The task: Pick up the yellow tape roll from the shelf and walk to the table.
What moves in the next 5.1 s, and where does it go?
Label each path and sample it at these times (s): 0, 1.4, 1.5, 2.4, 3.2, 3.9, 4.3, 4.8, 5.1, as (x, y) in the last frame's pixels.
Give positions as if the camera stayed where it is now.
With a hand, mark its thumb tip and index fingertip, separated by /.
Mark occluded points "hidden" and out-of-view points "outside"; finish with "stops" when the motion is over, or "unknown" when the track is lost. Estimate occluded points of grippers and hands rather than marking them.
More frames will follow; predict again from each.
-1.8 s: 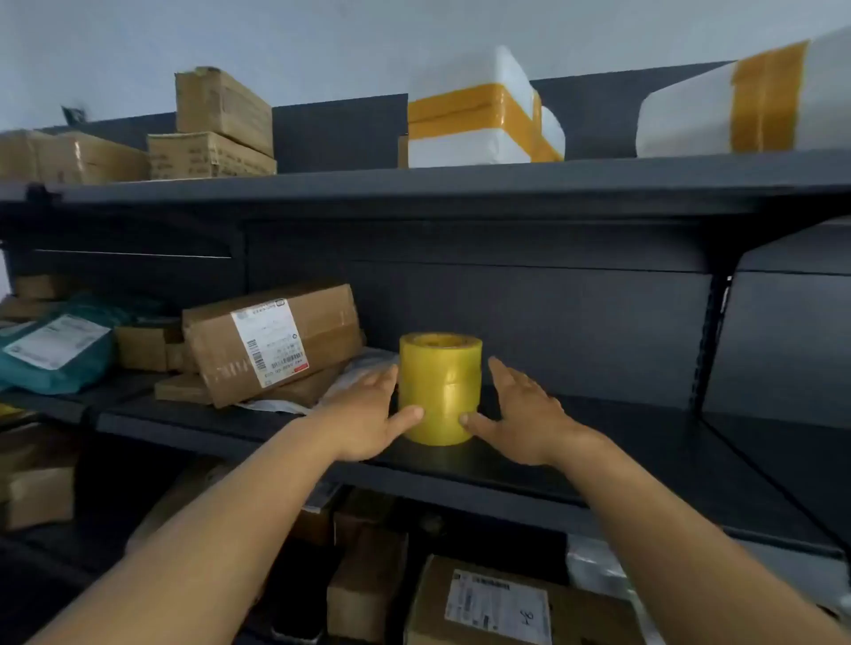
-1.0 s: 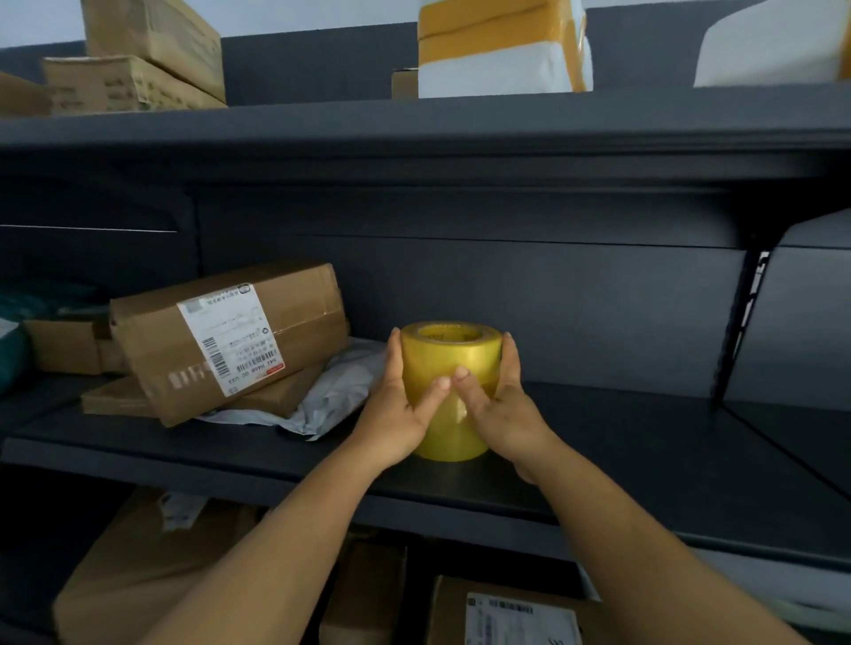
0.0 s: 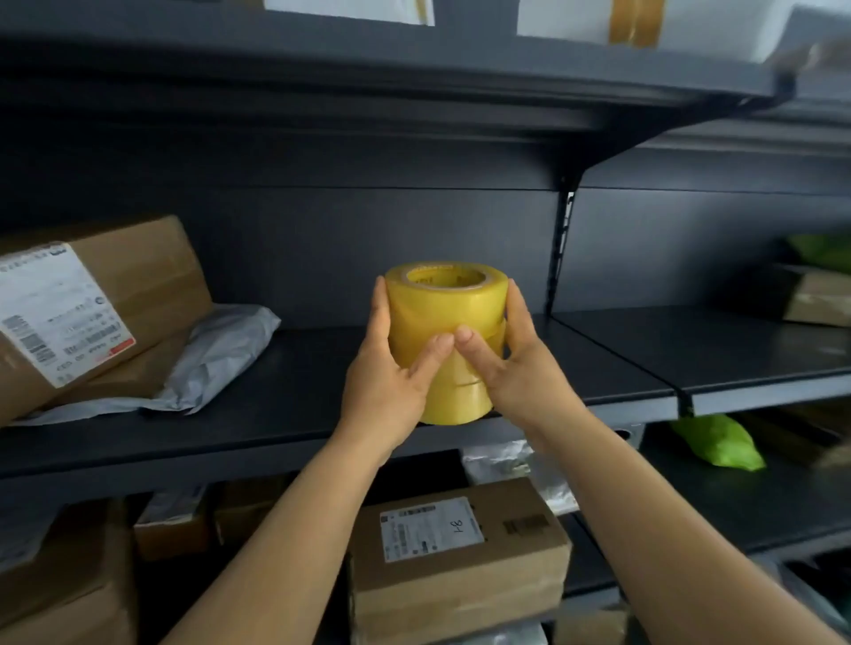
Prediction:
yellow tape roll: (447, 298) hidden hidden hidden hidden hidden hidden outside outside
stack of yellow tape rolls: (449, 375) hidden hidden hidden hidden hidden hidden outside outside

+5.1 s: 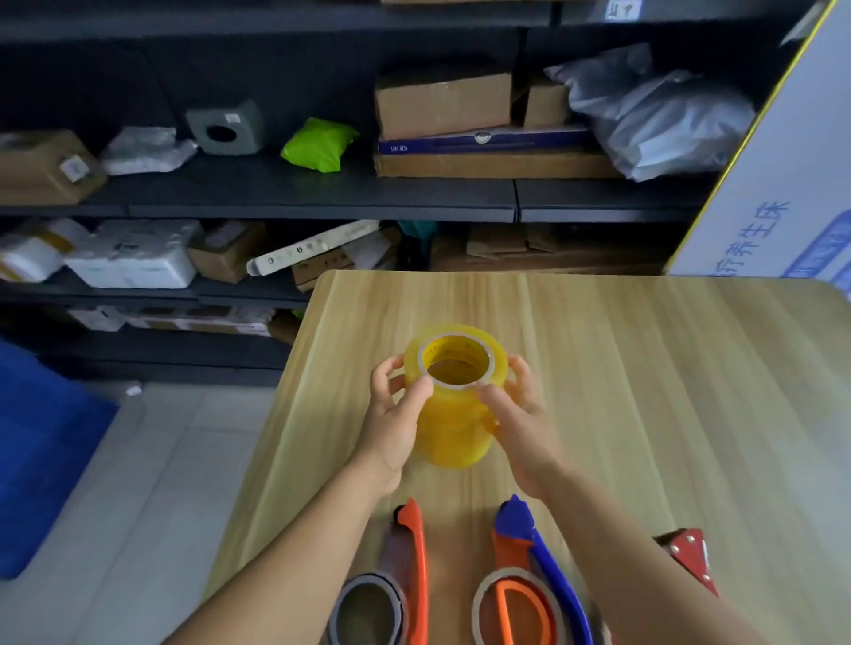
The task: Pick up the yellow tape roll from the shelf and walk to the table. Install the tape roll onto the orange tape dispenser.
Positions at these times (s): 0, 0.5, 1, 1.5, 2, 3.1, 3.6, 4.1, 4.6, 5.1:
yellow tape roll: (456, 364) (454, 394) stops
stack of yellow tape rolls: (455, 426) (453, 445) stops
orange tape dispenser: (404, 575) (404, 575) (404, 575) (404, 575) (412, 583) (412, 574) (425, 588) (425, 585) (424, 578) (434, 575)
nearly empty tape core with blue print inside: (367, 613) (367, 613) (367, 613) (367, 613) outside (403, 644) (409, 644) (412, 644) (416, 634) (423, 630)
left hand: (434, 375)/(413, 354) (427, 412)/(412, 382) (419, 443)/(391, 395) outside/(353, 556) outside/(379, 590) outside/(376, 572) outside/(397, 578) outside/(395, 583) (372, 628)/(401, 604) outside/(407, 572)
right hand: (472, 386)/(486, 352) (469, 425)/(487, 382) (462, 438)/(504, 385) outside/(388, 569) outside/(406, 599) outside/(406, 598) outside/(481, 615) outside outside outside

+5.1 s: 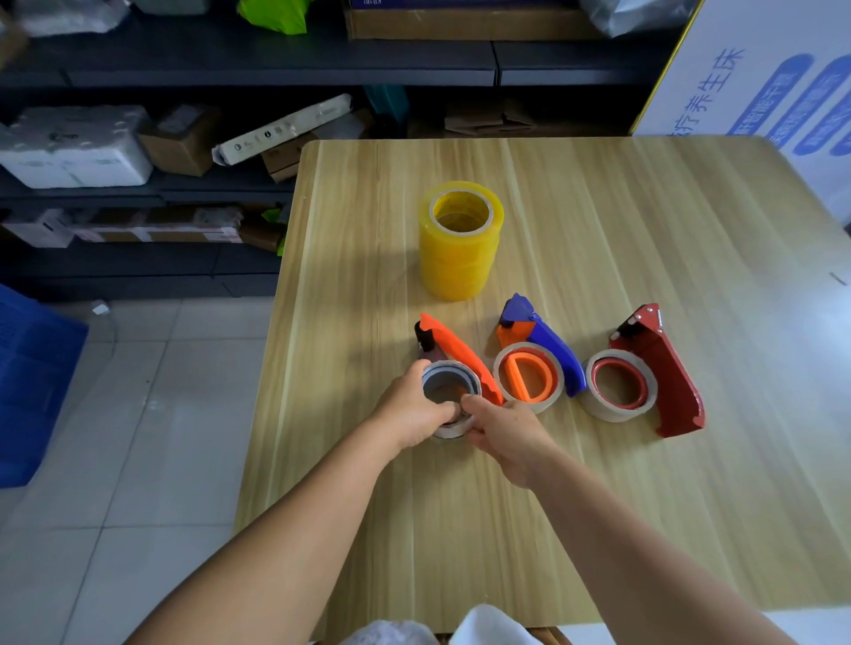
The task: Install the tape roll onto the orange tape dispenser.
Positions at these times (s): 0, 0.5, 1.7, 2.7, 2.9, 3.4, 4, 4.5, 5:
orange tape dispenser: (455, 358) (455, 357) (452, 344) (464, 346) (466, 349) (476, 372) (485, 362) (468, 392) (468, 392)
nearly empty tape core with blue print inside: (449, 396) (448, 396) (449, 388) (452, 393) (453, 394) (453, 378) (449, 383) (399, 332) (346, 311)
left hand: (457, 405)/(433, 359) (461, 404)/(436, 367) (467, 419)/(452, 360) (470, 413)/(450, 364) (465, 414)/(450, 364) (442, 382)/(441, 334) (422, 381)/(437, 351) (374, 330)/(374, 301) (353, 331)/(311, 289)
right hand: (460, 405)/(460, 413) (470, 397)/(459, 411) (462, 429)/(457, 348) (436, 428)/(458, 352) (434, 437)/(457, 356) (433, 415)/(465, 333) (431, 431)/(455, 334) (387, 365)/(412, 284) (347, 331)/(348, 266)

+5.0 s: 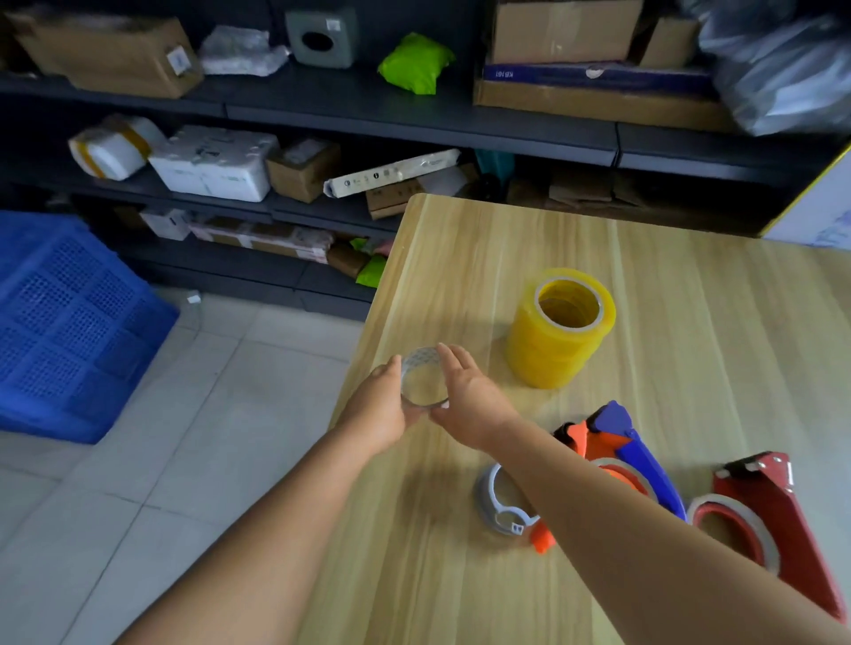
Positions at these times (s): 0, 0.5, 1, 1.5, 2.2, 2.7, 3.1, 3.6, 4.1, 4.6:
yellow tape roll: (566, 309) (566, 309) (568, 307) (570, 313) (540, 366) (537, 399) (542, 436) (526, 442) (521, 480) (499, 496)
orange tape dispenser: (535, 497) (535, 497) (535, 497) (535, 497) (535, 497) (535, 497) (535, 497) (535, 497) (535, 497) (549, 466)
left hand: (431, 405)/(397, 349) (456, 382)/(430, 320) (557, 323)/(513, 280) (535, 323)/(522, 286) (498, 375)/(491, 330) (515, 396)/(502, 331) (528, 416)/(541, 354) (507, 393)/(509, 385) (518, 463)/(495, 422) (489, 451)/(455, 451)
right hand: (425, 404)/(440, 336) (460, 370)/(465, 317) (565, 324)/(609, 294) (590, 339)/(615, 296) (573, 391)/(601, 331) (562, 411)/(583, 346) (553, 429)/(575, 372) (521, 469)/(518, 442) (563, 439)/(546, 454) (558, 534)/(549, 485)

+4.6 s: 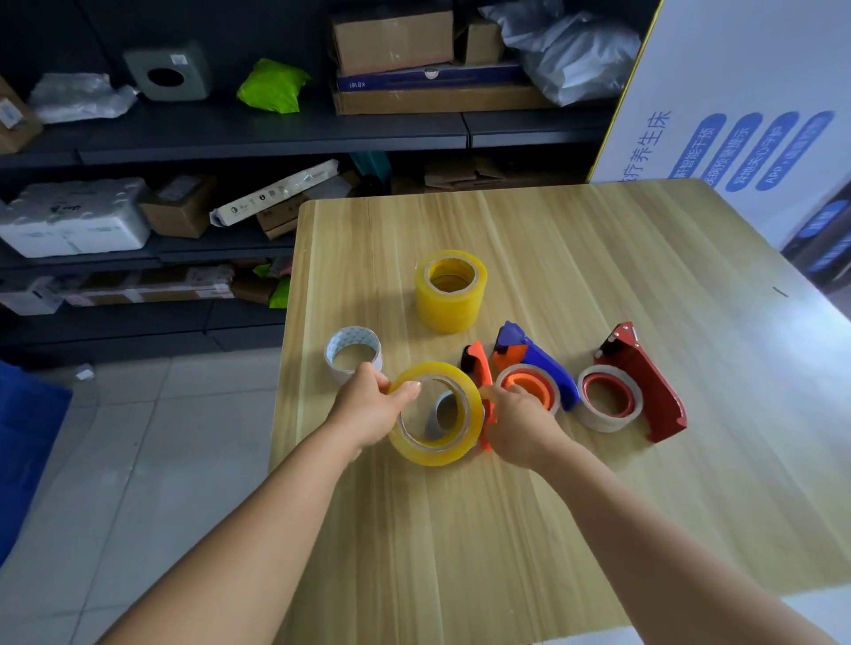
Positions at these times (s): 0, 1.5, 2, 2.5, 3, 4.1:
yellow tape roll: (435, 412) (449, 395) (441, 397) (445, 392) (453, 394) (460, 407)
left hand: (416, 379)/(390, 389) (429, 360)/(407, 376) (420, 365)/(404, 381) (421, 367)/(403, 380) (430, 369)/(414, 377) (407, 414)/(421, 419)
right hand: (488, 428)/(474, 396) (459, 434)/(481, 347) (447, 436)/(465, 353) (455, 432)/(468, 346) (452, 440)/(483, 346) (465, 439)/(456, 379)

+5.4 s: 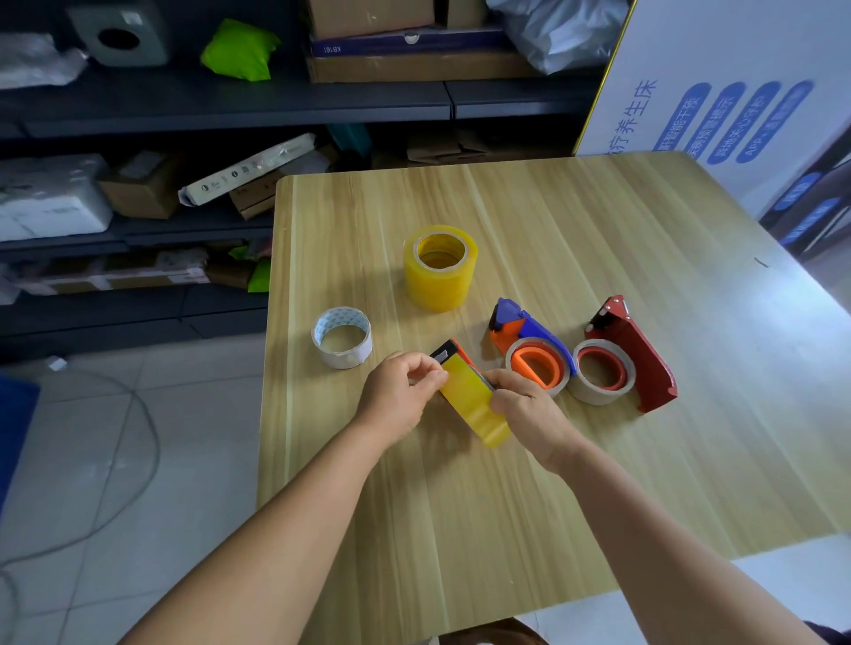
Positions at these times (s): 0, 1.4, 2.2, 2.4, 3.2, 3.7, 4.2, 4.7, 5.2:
yellow tape roll: (473, 399) (472, 385) (478, 383) (485, 374) (488, 397) (495, 405) (502, 406) (496, 396) (495, 378)
orange tape dispenser: (463, 371) (454, 369) (453, 383) (449, 353) (457, 369) (460, 376) (460, 375) (454, 366) (453, 350)
left hand: (445, 372)/(443, 378) (455, 361)/(459, 383) (441, 337)/(438, 346) (423, 302)/(422, 315) (478, 292)/(466, 305) (493, 299)/(477, 311) (468, 286)/(458, 300) (456, 267)/(445, 287) (427, 256)/(420, 274)
right hand: (492, 405)/(467, 392) (454, 397)/(467, 354) (464, 401)/(470, 360) (473, 399)/(481, 349) (457, 389)/(475, 357) (456, 401)/(474, 359) (462, 385)/(482, 357) (455, 391)/(476, 348) (459, 380)/(478, 337)

